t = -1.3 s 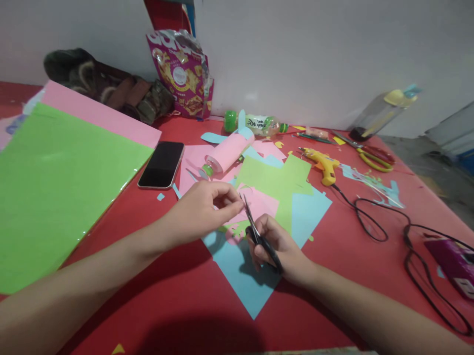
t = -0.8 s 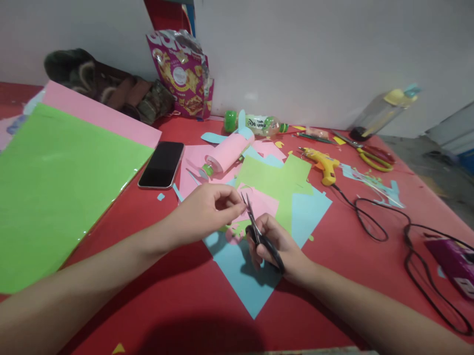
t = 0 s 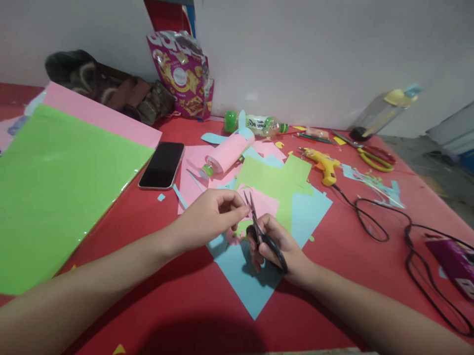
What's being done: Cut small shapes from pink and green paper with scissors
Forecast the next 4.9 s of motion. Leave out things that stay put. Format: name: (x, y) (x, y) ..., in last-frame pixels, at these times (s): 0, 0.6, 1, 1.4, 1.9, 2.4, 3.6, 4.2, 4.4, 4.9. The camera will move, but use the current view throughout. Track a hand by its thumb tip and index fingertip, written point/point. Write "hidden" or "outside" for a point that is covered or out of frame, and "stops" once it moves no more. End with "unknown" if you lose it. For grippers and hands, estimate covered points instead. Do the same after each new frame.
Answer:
small pink paper piece: (250, 210) (250, 211) (250, 211) (250, 211) (250, 211) (248, 213) (249, 240) (243, 194) (240, 196) (241, 208)
left hand: (250, 210)/(242, 220) (251, 209)/(246, 222) (252, 209)/(245, 221) (252, 209)/(246, 221) (252, 209)/(244, 221) (253, 213)/(245, 222) (246, 234)/(242, 243) (245, 196)/(233, 206) (242, 197)/(230, 206) (239, 207)/(234, 215)
right hand: (262, 246)/(263, 236) (261, 246)/(262, 236) (259, 246)/(262, 236) (258, 245)/(263, 235) (258, 245)/(263, 235) (258, 240)/(266, 233) (248, 246)/(270, 228) (261, 246)/(264, 231) (262, 252)/(262, 236) (257, 255)/(260, 238)

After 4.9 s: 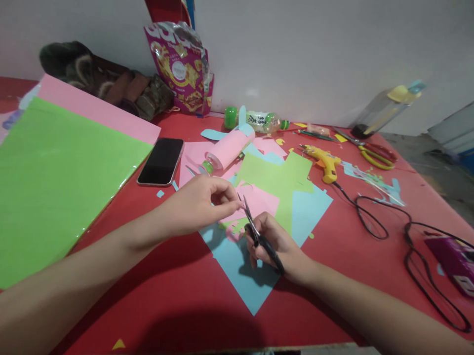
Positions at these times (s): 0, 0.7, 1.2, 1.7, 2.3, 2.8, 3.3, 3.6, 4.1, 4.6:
left hand: (239, 204)/(234, 212) (238, 205)/(233, 213) (244, 203)/(235, 210) (242, 201)/(235, 209) (241, 200)/(233, 209) (242, 200)/(232, 209) (244, 204)/(235, 212) (242, 202)/(235, 210) (243, 208)/(242, 218) (247, 211)/(245, 220)

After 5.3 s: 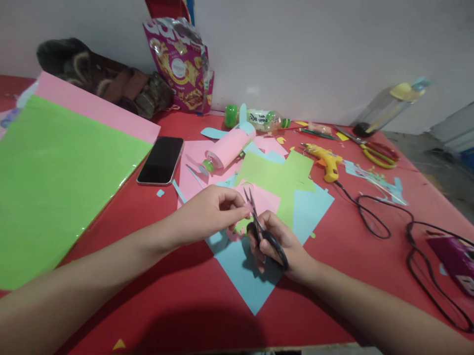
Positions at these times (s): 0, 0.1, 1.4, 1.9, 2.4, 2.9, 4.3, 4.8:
black-handled scissors: (258, 225) (258, 225) (262, 223) (272, 219) (267, 224) (268, 220) (257, 229) (257, 229)
small pink paper piece: (249, 209) (249, 209) (250, 215) (251, 236) (247, 241) (249, 231) (243, 201) (244, 202)
left hand: (253, 213)/(248, 220) (252, 213)/(248, 220) (251, 218)/(243, 225) (248, 238)/(236, 247) (243, 245)/(239, 255) (249, 226)/(243, 240) (238, 202)/(238, 212) (241, 201)/(237, 212)
right hand: (261, 243)/(262, 233) (261, 244)/(263, 233) (265, 237)/(267, 228) (257, 234)/(274, 220) (249, 247)/(270, 224) (250, 235)/(272, 221) (259, 247)/(262, 233) (258, 245)/(261, 233)

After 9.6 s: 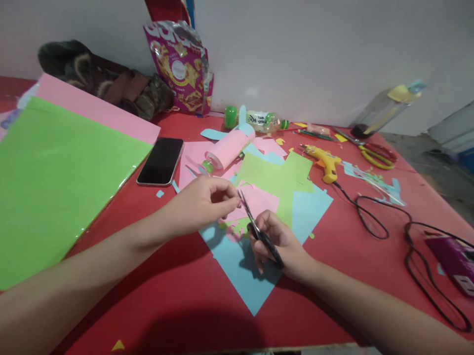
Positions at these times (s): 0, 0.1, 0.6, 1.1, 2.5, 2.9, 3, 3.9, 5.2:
small pink paper piece: (241, 199) (241, 200) (243, 204) (244, 203) (243, 199) (244, 202) (246, 204) (248, 208) (250, 207)
left hand: (240, 201)/(235, 210) (241, 203)/(236, 212) (243, 204)/(237, 215) (245, 204)/(236, 214) (243, 201)/(236, 210) (244, 204)/(238, 213) (247, 205)/(239, 216) (250, 207)/(247, 223) (251, 205)/(247, 225)

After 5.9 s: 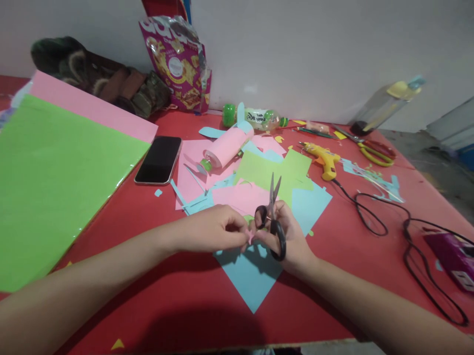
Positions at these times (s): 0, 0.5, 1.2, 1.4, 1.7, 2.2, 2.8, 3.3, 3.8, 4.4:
black-handled scissors: (270, 217) (266, 222) (259, 222) (255, 226) stops
small pink paper piece: (250, 236) (248, 238) (240, 193) (238, 197) (239, 201) (240, 202) (240, 202) (239, 200) (240, 202) (239, 205)
left hand: (244, 238)/(242, 254) (243, 235)/(241, 250) (242, 195)/(232, 206) (237, 197)/(231, 208) (236, 203)/(233, 212) (236, 203)/(232, 213) (237, 203)/(230, 212) (237, 202)/(232, 212) (239, 202)/(230, 214) (238, 205)/(231, 216)
right hand: (255, 233)/(273, 218) (247, 245)/(270, 223) (257, 239)/(263, 226) (256, 244)/(260, 230) (255, 246)/(259, 232) (255, 245)/(260, 231) (254, 244)/(260, 230) (255, 243)/(261, 229) (256, 245)/(261, 232) (256, 248)/(259, 233)

